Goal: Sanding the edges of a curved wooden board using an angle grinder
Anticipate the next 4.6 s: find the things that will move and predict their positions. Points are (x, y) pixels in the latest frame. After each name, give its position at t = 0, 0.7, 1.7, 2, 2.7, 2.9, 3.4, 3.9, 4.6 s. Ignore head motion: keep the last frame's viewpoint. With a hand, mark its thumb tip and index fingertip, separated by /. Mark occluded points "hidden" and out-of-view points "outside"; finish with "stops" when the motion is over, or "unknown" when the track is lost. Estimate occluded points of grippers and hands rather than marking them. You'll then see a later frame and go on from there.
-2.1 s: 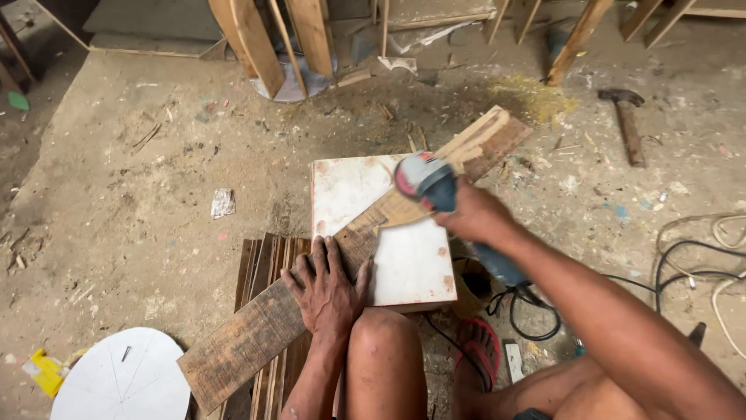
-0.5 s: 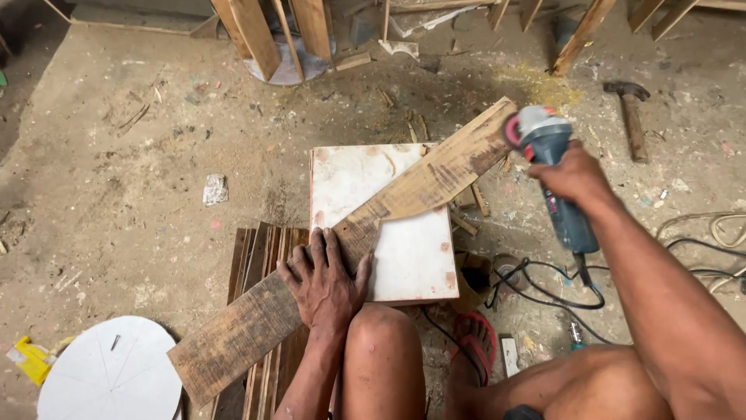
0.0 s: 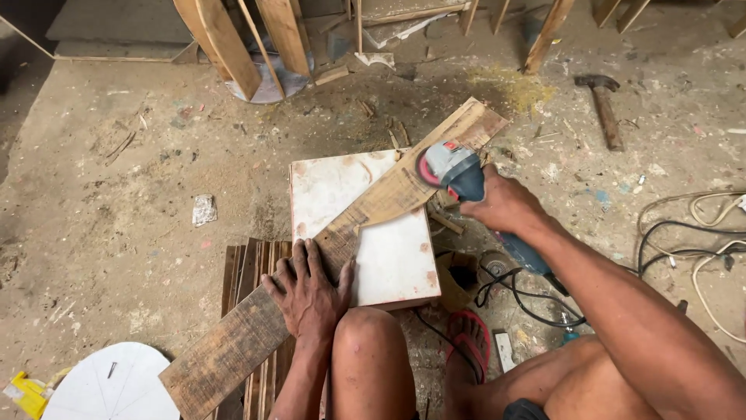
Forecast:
blue angle grinder: (480, 204) (513, 196) (548, 156) (560, 151) (514, 165) (508, 164) (514, 145) (531, 141) (485, 162)
right hand: (462, 205)/(481, 182) (487, 198)/(512, 178) (528, 151)/(552, 142) (540, 143)/(566, 143) (493, 167)/(510, 148) (490, 166)/(507, 146) (495, 141)/(509, 130) (515, 138)/(528, 139) (461, 165)/(486, 144)

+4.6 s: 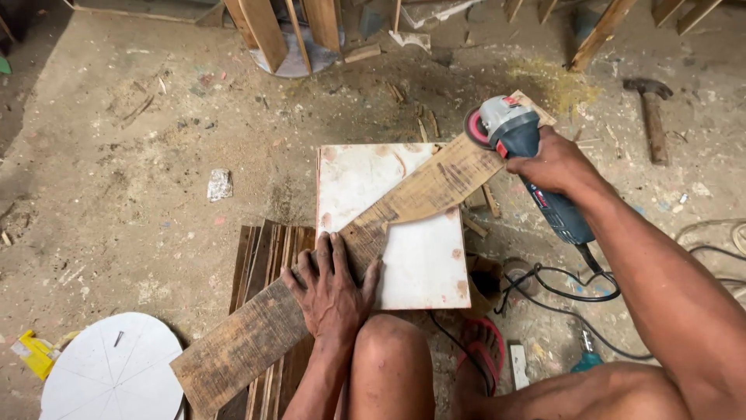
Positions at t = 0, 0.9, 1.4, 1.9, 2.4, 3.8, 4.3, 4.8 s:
blue angle grinder: (533, 167) (448, 239) (425, 256) (452, 225) (417, 256) (434, 267) (427, 279) (467, 254)
curved wooden board: (366, 234) (381, 238) (386, 227) (422, 198) (411, 201) (414, 190) stops
left hand: (372, 264)/(335, 236) (382, 275)/(325, 238) (281, 363)/(238, 302) (327, 318)/(291, 260) (329, 319)/(297, 256) (328, 315)/(292, 254) stops
right hand: (507, 168)/(536, 146) (419, 245)/(448, 216) (395, 264)/(422, 231) (419, 231)/(450, 200) (392, 260)/(420, 228) (413, 276)/(440, 240) (409, 293)/(430, 254) (445, 266)/(472, 236)

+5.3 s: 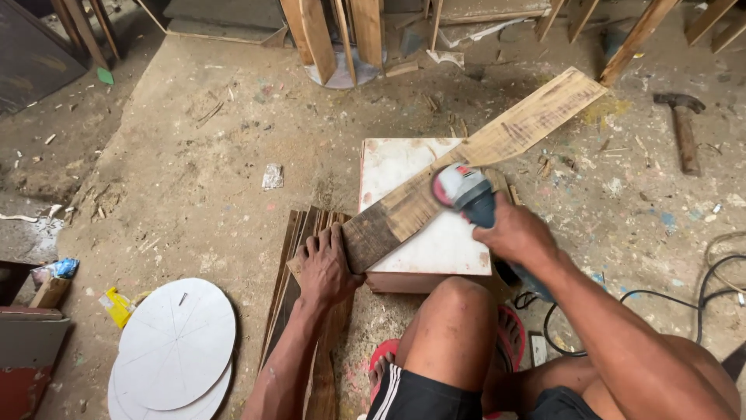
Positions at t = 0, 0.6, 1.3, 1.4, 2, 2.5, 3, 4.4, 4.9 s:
blue angle grinder: (490, 224) (489, 223) (436, 221) (431, 225) (439, 222) (455, 219) (460, 211) (424, 248) (427, 247)
curved wooden board: (449, 170) (449, 173) (440, 179) (442, 179) (447, 171) (453, 161) (462, 149) stops
left hand: (360, 277)/(335, 226) (362, 283)/(335, 228) (354, 296)/(310, 243) (355, 294)/(310, 244) (315, 265)/(294, 262) (333, 242)/(322, 244) (337, 233)/(331, 235) (334, 243)/(333, 239) (333, 240)/(337, 238)
right hand: (473, 234)/(498, 209) (469, 228)/(494, 207) (417, 227)/(440, 206) (409, 230)/(433, 208) (419, 233)/(439, 211) (434, 227)/(458, 206) (435, 218)/(463, 197) (414, 267)/(433, 229) (422, 269)/(438, 233)

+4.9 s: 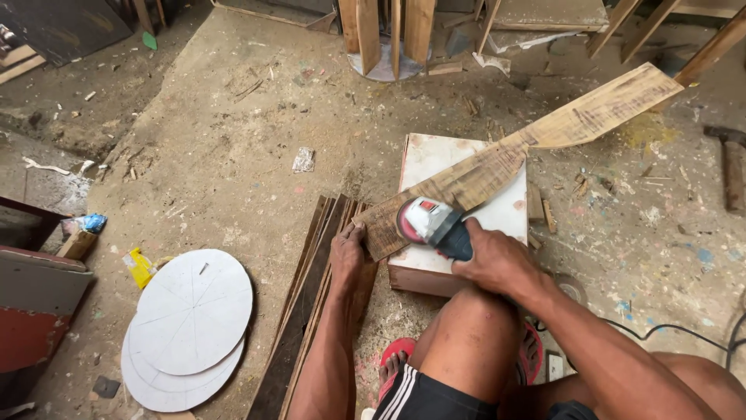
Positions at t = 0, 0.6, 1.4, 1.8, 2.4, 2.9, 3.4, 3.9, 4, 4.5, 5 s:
blue angle grinder: (460, 245) (464, 245) (499, 215) (432, 227) (419, 228) (445, 223) (456, 222) (469, 204) (462, 206) (453, 208) (556, 188)
left hand: (364, 225)/(367, 224) (364, 230)/(370, 246) (357, 226)/(363, 217) (381, 245)/(366, 228) (380, 246)/(369, 228) (377, 251)/(366, 231) (378, 249)/(367, 229) (378, 253)/(366, 230) (379, 253)/(367, 230) (375, 255)/(367, 233) (382, 253)/(343, 216)
right hand: (454, 267)/(472, 232) (456, 270)/(477, 233) (480, 225)/(504, 200) (415, 242)/(436, 217) (405, 237)/(427, 214) (429, 234)/(453, 213) (440, 230)/(463, 211) (444, 209)/(474, 188) (439, 213)/(467, 191) (436, 215)/(461, 193) (536, 181)/(559, 173)

